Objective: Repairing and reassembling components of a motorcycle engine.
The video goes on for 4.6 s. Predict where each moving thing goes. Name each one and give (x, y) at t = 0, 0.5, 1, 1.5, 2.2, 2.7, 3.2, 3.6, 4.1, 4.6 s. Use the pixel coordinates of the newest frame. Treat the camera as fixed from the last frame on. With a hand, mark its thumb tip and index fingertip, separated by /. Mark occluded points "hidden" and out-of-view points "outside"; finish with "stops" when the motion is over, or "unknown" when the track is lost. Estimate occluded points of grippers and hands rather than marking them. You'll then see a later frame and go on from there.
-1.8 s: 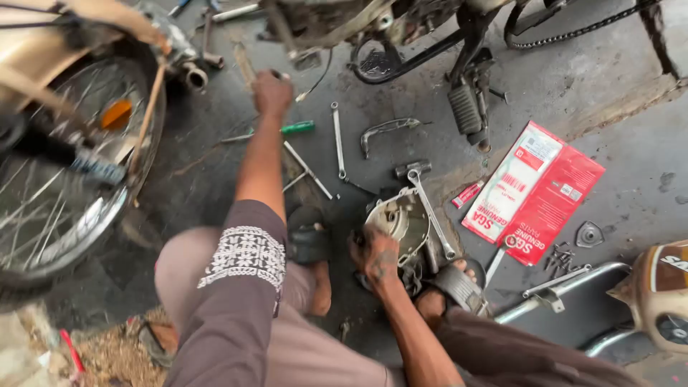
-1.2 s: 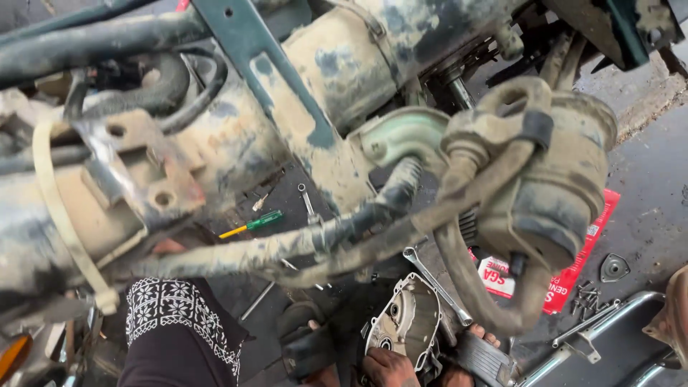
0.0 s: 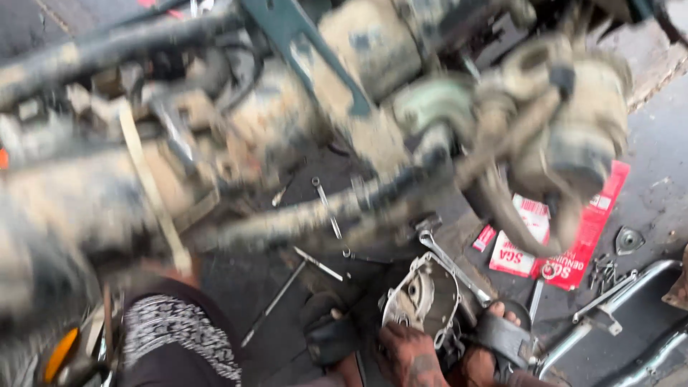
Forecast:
red-handled pliers: hidden (277, 157) (449, 255) (485, 266) (540, 270) (517, 262) (541, 261) (514, 292) (520, 294) (526, 295)
metal engine side cover: (421, 301) (479, 252) (452, 262) (454, 264) (456, 267) (485, 257) (470, 257) (466, 251) (477, 265) (483, 267)
left hand: (208, 80)/(217, 100) (271, 160)/(280, 184) (433, 300)/(430, 273) (475, 316)/(483, 283) (485, 253)/(481, 211) (492, 272)/(489, 217) (488, 262)/(468, 208) (487, 270)/(467, 200) (495, 294)/(479, 213) (499, 293)/(488, 217)
right hand: (376, 351)/(381, 339) (415, 256)/(438, 255) (428, 257)/(444, 243) (479, 244)/(466, 240) (531, 291)/(515, 277) (515, 281)/(506, 267) (536, 286)/(522, 281) (520, 308)/(508, 299) (516, 303)/(514, 295) (517, 306)/(525, 311)

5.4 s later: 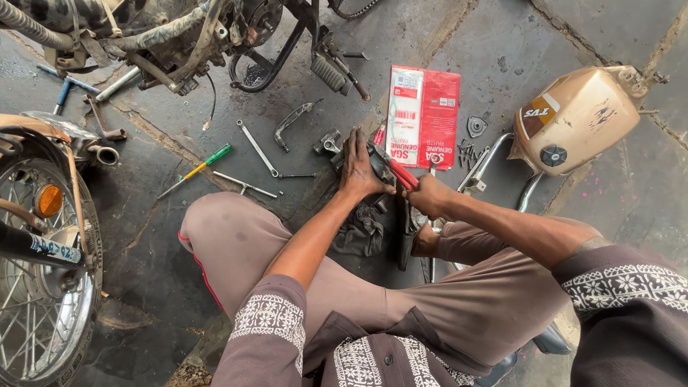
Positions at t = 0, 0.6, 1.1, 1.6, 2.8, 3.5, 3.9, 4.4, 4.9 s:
red-handled pliers: (397, 170) (389, 165) (357, 155) (366, 170) (390, 180) (394, 186) (391, 182) (388, 187) (350, 168)
metal engine side cover: (374, 167) (374, 166) (358, 160) (356, 174) (354, 166) (349, 161) (346, 160) (334, 158) (321, 149)
left hand: (395, 192)/(357, 127) (382, 183)/(349, 121) (365, 176)/(336, 122) (368, 188)/(337, 148) (364, 193)/(354, 132) (370, 190)/(359, 135) (366, 187)/(356, 135) (366, 191)/(349, 133) (341, 175)/(308, 112)
right hand: (403, 194)/(412, 202) (408, 183)/(404, 172) (370, 164)/(363, 140) (386, 191)/(380, 170) (389, 196)/(396, 203) (396, 202)/(400, 207) (379, 196)/(404, 196) (384, 211)/(399, 218) (352, 193)/(361, 191)

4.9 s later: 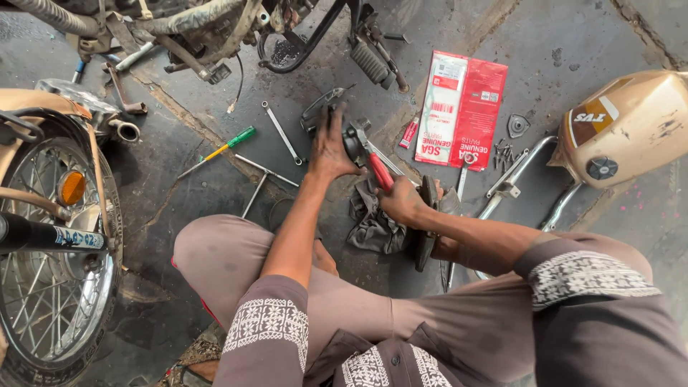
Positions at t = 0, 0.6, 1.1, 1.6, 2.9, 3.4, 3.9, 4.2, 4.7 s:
red-handled pliers: (377, 164) (334, 135) (351, 139) (367, 148) (343, 228) stops
metal engine side cover: (349, 142) (315, 135) (327, 135) (325, 132) (365, 143) (369, 163) (375, 175) (369, 178) (374, 187)
small metal dowel pin: hidden hidden hidden hidden hidden hidden hidden (308, 128) (278, 95)
left hand: (366, 170)/(341, 101) (336, 163)/(301, 102) (344, 161)/(314, 95) (341, 166)/(316, 97) (299, 157)/(293, 139) (301, 179)/(298, 177) (308, 138)/(304, 122) (309, 131)/(308, 112) (274, 97)/(271, 74)
right hand: (375, 191)/(386, 189) (353, 163)/(347, 138) (363, 160)/(364, 148) (370, 164)/(373, 173) (390, 155)/(390, 151) (390, 166)/(387, 146) (423, 134)/(400, 144) (398, 143)/(407, 143) (285, 95)/(282, 87)

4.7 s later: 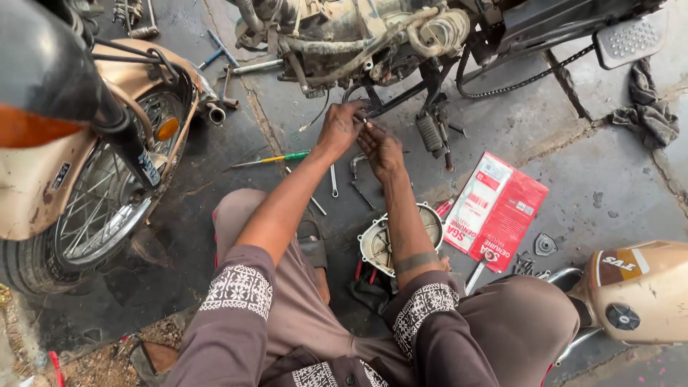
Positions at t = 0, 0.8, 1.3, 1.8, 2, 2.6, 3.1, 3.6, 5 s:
metal engine side cover: (400, 239) (400, 239) (400, 239) (400, 239) (400, 239) (400, 239) (400, 239) (397, 226) (372, 196)
dark grey rag: (372, 295) (372, 295) (372, 295) (372, 295) (372, 295) (372, 295) (372, 295) (372, 295) (372, 253)
left hand: (359, 121)/(365, 104) (342, 111)/(356, 90) (344, 126)/(354, 94) (348, 126)/(356, 90) (350, 128)/(358, 92) (349, 131)/(357, 94) (353, 142)/(365, 109) (370, 169)/(391, 139) (360, 171)/(378, 134)
right hand: (368, 124)/(367, 117) (367, 89)/(370, 85) (366, 83)/(366, 85) (368, 92)/(367, 93) (369, 83)/(371, 90) (367, 91)/(367, 99) (367, 133)/(371, 133) (421, 225)/(438, 223) (365, 271)/(371, 264)

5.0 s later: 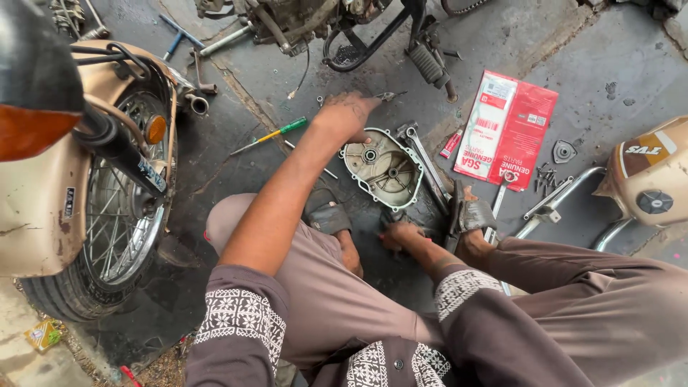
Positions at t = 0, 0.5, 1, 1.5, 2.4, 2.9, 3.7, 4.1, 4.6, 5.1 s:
red-handled pliers: hidden (365, 162) (316, 123) (344, 71) (347, 78) (345, 74) (350, 74) (350, 70) (347, 77) (372, 61)
dark grey rag: (394, 224) (409, 202) (412, 163) stops
left hand: (367, 144)/(377, 101) (350, 107)/(349, 56) (345, 103)/(344, 58) (337, 95)/(338, 59) (348, 82)/(343, 59) (344, 86)/(343, 62) (334, 94)/(341, 72) (334, 95)/(339, 72) (334, 95)/(337, 77) (320, 98)/(336, 77)
right hand: (389, 242)/(394, 234) (365, 174)/(365, 177) (316, 119)/(305, 125) (325, 75)/(328, 81) (331, 83)/(326, 85) (327, 77)/(325, 83) (335, 80)/(336, 84) (337, 81)/(334, 84) (335, 82)/(332, 85) (366, 67)/(369, 56)

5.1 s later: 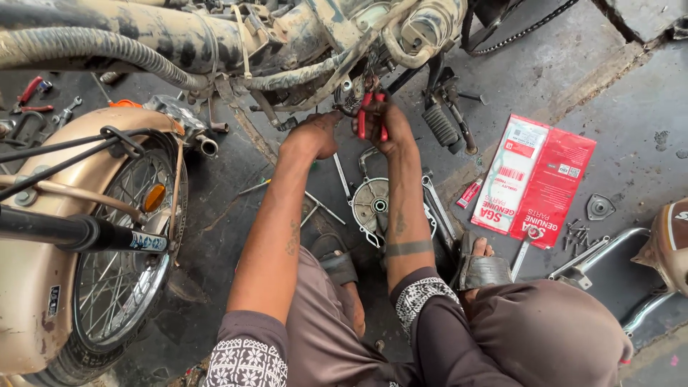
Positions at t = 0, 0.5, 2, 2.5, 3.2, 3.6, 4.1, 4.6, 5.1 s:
red-handled pliers: (373, 108) (376, 108) (336, 107) (339, 117) (323, 113) (330, 110) (349, 118) (342, 119) (323, 116)
left hand: (319, 143)/(339, 115) (323, 146)/(340, 115) (300, 117)/(291, 119) (298, 123)/(270, 124) (290, 126)/(275, 120) (291, 129)/(278, 123) (296, 129)/(273, 122) (293, 132)/(271, 130) (292, 133)/(274, 130)
right hand: (371, 104)/(374, 89) (379, 99)/(369, 102) (331, 101)/(366, 100) (328, 111)/(361, 113) (321, 109)/(359, 104) (321, 108)/(360, 98) (329, 109)/(358, 107) (323, 112)/(363, 109) (318, 115)/(355, 108)

